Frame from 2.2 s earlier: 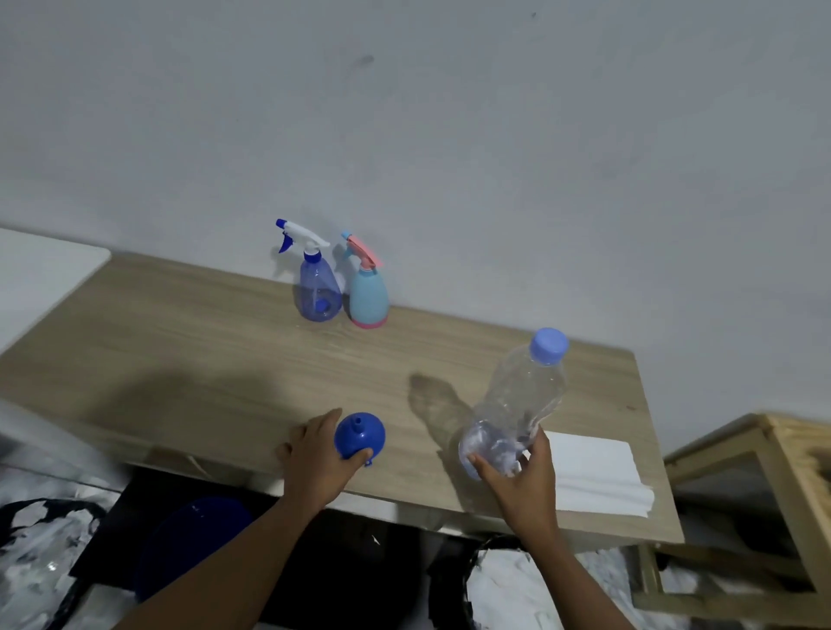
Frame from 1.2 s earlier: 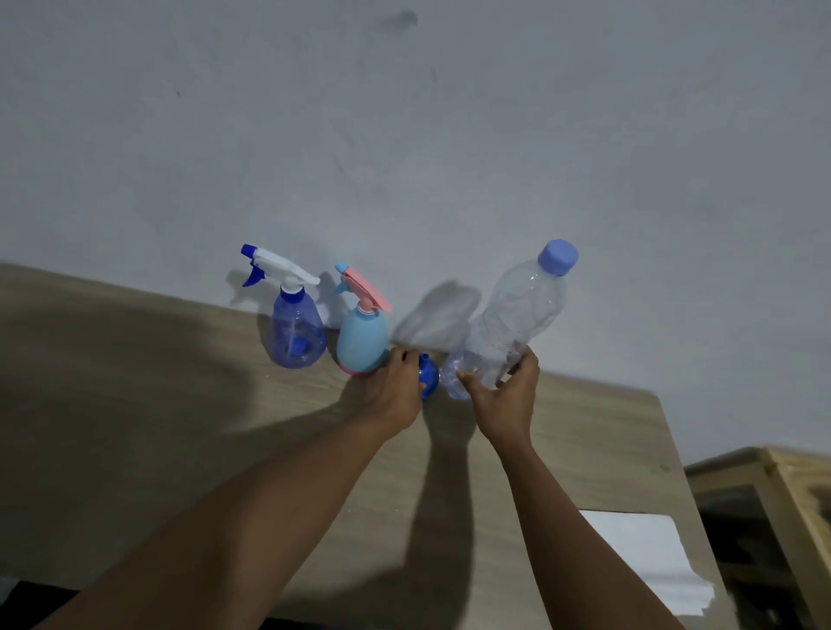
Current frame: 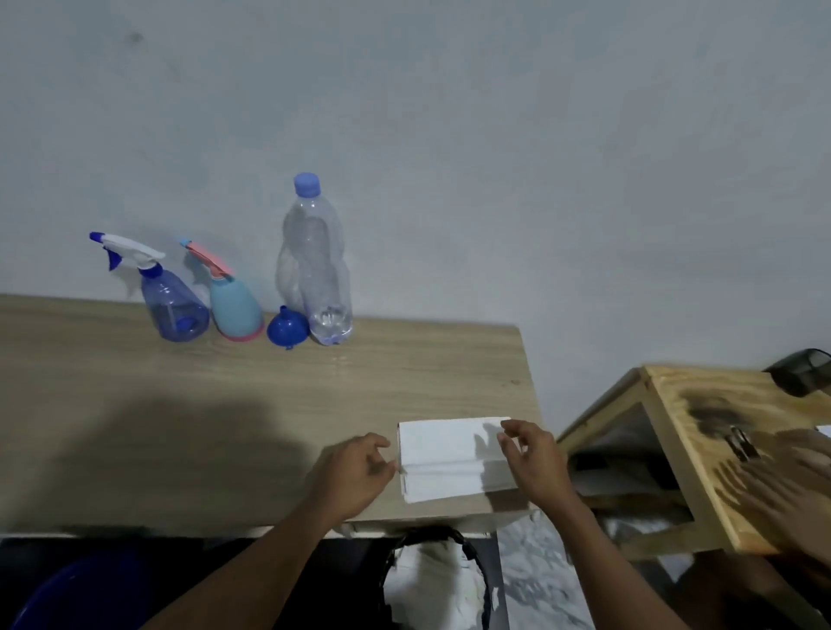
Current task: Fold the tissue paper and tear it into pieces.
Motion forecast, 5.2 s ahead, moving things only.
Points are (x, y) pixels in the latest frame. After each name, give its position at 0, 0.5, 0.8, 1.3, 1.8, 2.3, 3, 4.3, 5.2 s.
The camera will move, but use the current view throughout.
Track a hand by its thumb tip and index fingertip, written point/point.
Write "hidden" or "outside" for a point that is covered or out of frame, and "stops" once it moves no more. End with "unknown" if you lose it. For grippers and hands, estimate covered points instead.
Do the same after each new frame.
white tissue sheet: (454, 448) (463, 450) (463, 450) (466, 440) (470, 427) (467, 422) (324, 372) (95, 376) (171, 382)
left hand: (397, 463)/(391, 445) (411, 464)/(413, 472) (411, 459)/(410, 472) (412, 428)/(415, 434) (404, 413)/(411, 410) (410, 416)/(415, 397) (274, 401)/(267, 358) (77, 395)/(60, 369) (160, 398)/(152, 378)
right hand: (500, 433)/(501, 424) (514, 455)/(503, 438) (515, 454)/(503, 439) (493, 467)/(500, 446) (527, 420)/(522, 420) (537, 407)/(524, 404) (384, 396)/(377, 340) (112, 373)/(124, 348) (166, 387)/(185, 358)

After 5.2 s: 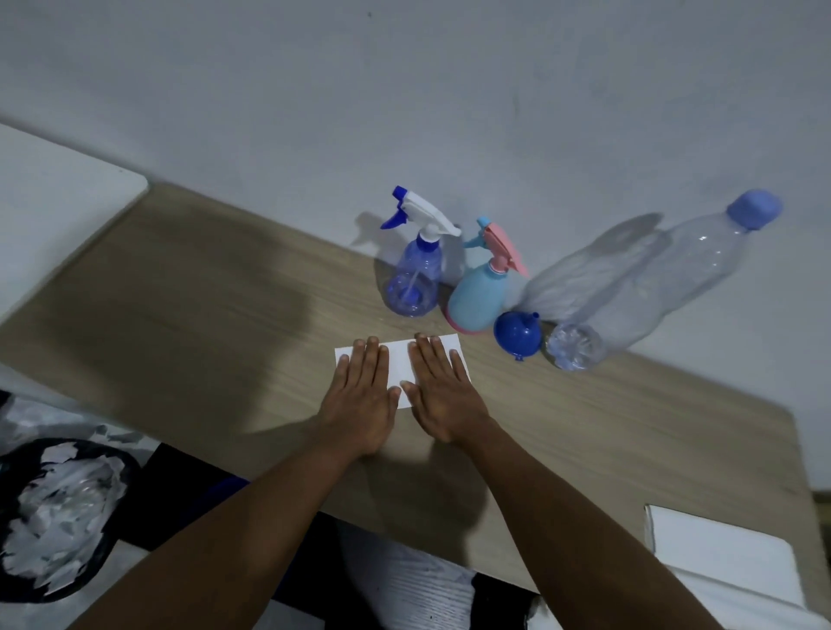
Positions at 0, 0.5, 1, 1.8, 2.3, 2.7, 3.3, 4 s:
white tissue sheet: (400, 368) (526, 404) (567, 470) (524, 546) (410, 453) (367, 365) (369, 374) (433, 480)
left hand: (393, 387)/(376, 353) (521, 422)/(506, 377) (570, 495)/(549, 435) (506, 579)/(492, 520) (407, 484)/(382, 421) (359, 382)/(349, 337) (324, 397)/(335, 379) (370, 492)/(385, 498)
right hand: (408, 381)/(416, 343) (532, 420)/(542, 383) (569, 491)/(585, 451) (532, 581)/(541, 531) (417, 475)/(424, 424) (374, 382)/(384, 340) (410, 391)/(402, 369) (489, 489)/(470, 478)

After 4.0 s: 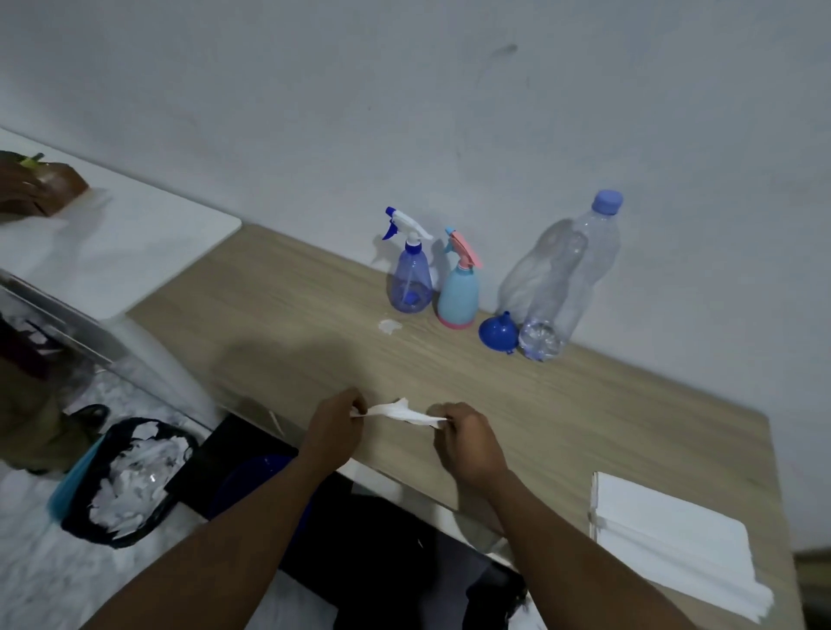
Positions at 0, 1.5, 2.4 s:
white tissue sheet: (400, 413) (382, 349) outside
left hand: (352, 416)/(361, 418) (346, 349)/(346, 348) outside
right hand: (445, 428)/(430, 418) (397, 340)/(390, 341) outside

